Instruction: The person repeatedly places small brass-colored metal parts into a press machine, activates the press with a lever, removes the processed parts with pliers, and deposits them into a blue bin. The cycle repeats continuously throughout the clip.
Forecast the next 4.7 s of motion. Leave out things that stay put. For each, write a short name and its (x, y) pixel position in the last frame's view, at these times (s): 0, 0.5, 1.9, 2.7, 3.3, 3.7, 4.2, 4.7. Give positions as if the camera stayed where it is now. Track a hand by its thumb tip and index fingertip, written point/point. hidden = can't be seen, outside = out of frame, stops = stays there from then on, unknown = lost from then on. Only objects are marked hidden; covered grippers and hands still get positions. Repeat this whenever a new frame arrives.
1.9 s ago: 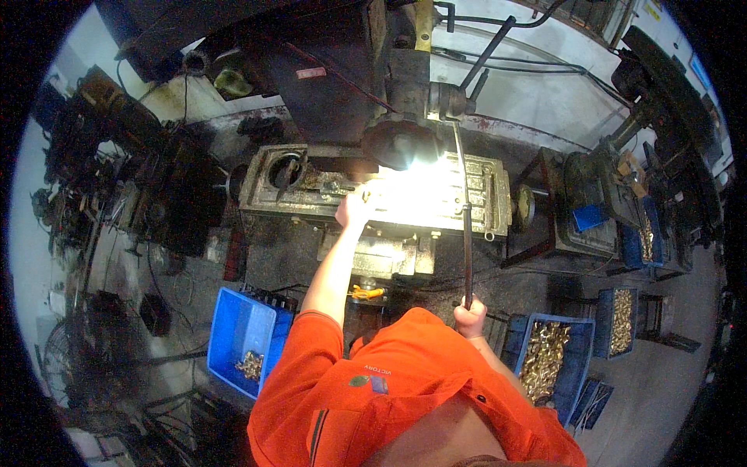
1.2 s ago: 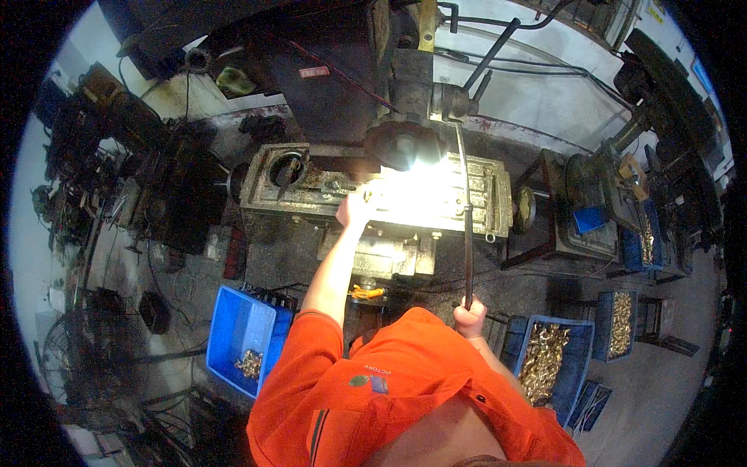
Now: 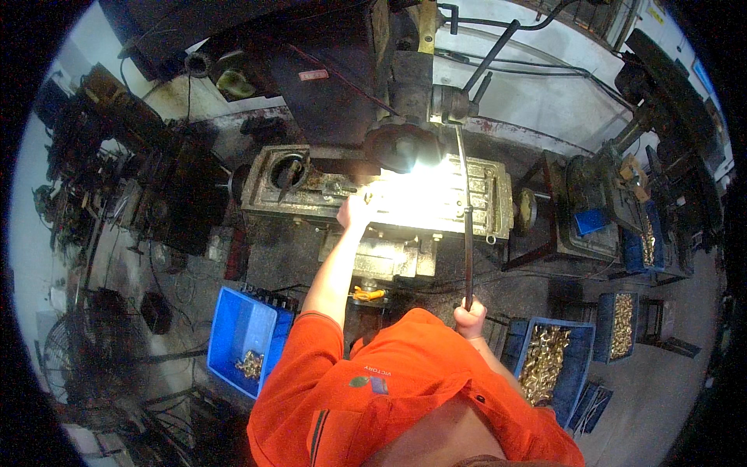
long metal press lever with black grip: (468, 215) (468, 215) (452, 226) (513, 248) (557, 112) stops
small brass fitting: (368, 198) (368, 198) (363, 202) (369, 199) (373, 197) (369, 199) (406, 230) (462, 303)
left hand: (379, 199)/(363, 207) (379, 199)/(363, 207) (374, 198)/(361, 204) (378, 192)/(360, 207) (380, 199)/(367, 207) (377, 197)/(370, 197) (418, 238)/(412, 235) (456, 305)/(456, 301)
right hand: (461, 307)/(465, 311) (462, 305)/(464, 309) (452, 296)/(456, 296) (532, 377)/(512, 347) (502, 373)/(482, 351) (511, 360)/(491, 342) (494, 349)/(486, 342) (461, 322)/(455, 311)

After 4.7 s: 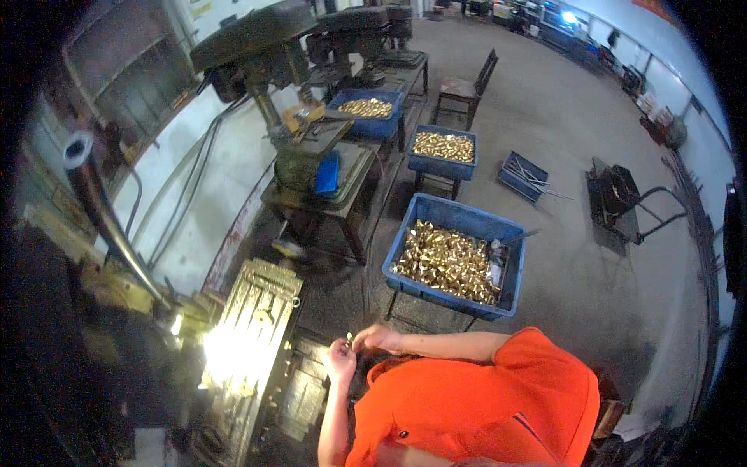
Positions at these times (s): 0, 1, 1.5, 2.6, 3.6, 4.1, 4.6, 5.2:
orange-handled metal tool: (333, 413) (333, 412) (334, 410) (377, 372) (276, 373) (331, 408) stops
small brass fitting: (349, 341) (428, 272) hidden hidden hidden hidden hidden hidden
left hand: (351, 345)/(348, 345) (324, 415)/(317, 418) (330, 413)/(325, 419) (374, 375)/(366, 374) (318, 437)/(315, 432) (315, 426)/(305, 419) (337, 417)/(333, 416) outside
right hand: (366, 346)/(354, 349) (435, 275)/(433, 273) (403, 311)/(397, 301) (390, 371)/(374, 372) (292, 372)/(296, 363) (351, 397)/(349, 392) (358, 380)/(348, 381) (352, 376)/(344, 377)

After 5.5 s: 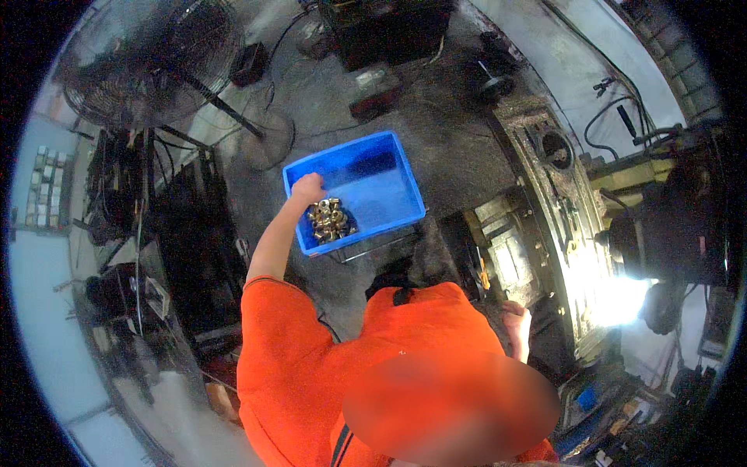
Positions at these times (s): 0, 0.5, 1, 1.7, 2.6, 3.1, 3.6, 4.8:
small brass fitting: hidden hidden hidden (504, 292) (507, 280) (515, 288) (569, 244) (567, 250)
left hand: (321, 192)/(322, 186) (313, 200)/(313, 200) (310, 201)/(313, 197) (488, 298)/(494, 305) (502, 288)/(504, 279) (510, 293)/(514, 284) (569, 256)/(566, 247) (569, 257)/(555, 247)
right hand: (506, 314)/(506, 302) (500, 314)/(500, 303) (491, 320)/(496, 309) (507, 306)/(504, 289) (514, 282)/(505, 275) (521, 297)/(518, 285) (510, 371)/(514, 362) unknown

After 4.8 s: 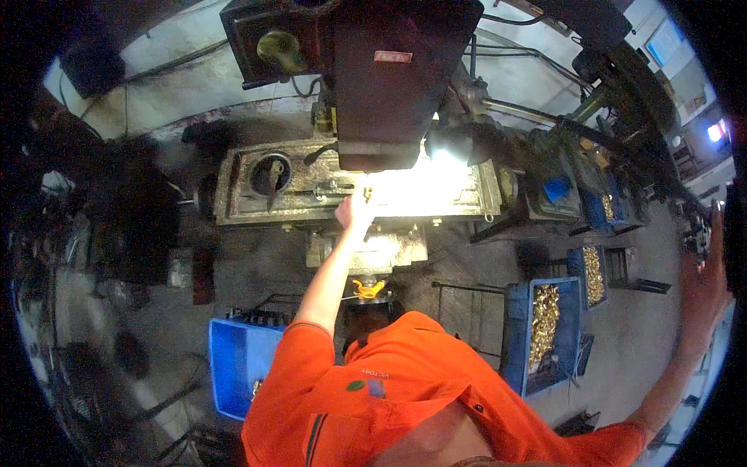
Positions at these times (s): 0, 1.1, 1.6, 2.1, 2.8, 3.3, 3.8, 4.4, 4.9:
long metal press lever with black grip: (584, 131) (484, 208) (464, 204) (460, 201) (457, 198) (457, 192) stops
small brass fitting: (368, 193) (353, 192) stops
left hand: (374, 194)/(360, 204) (365, 191)/(349, 201) stops
right hand: (693, 264)/(710, 222) (493, 308)/(497, 307) (481, 305)/(487, 306) (476, 299)/(483, 299) (473, 294)/(479, 295) (468, 289)/(475, 292) (469, 286)/(476, 292) (467, 286)/(474, 290) (466, 285)/(471, 289)

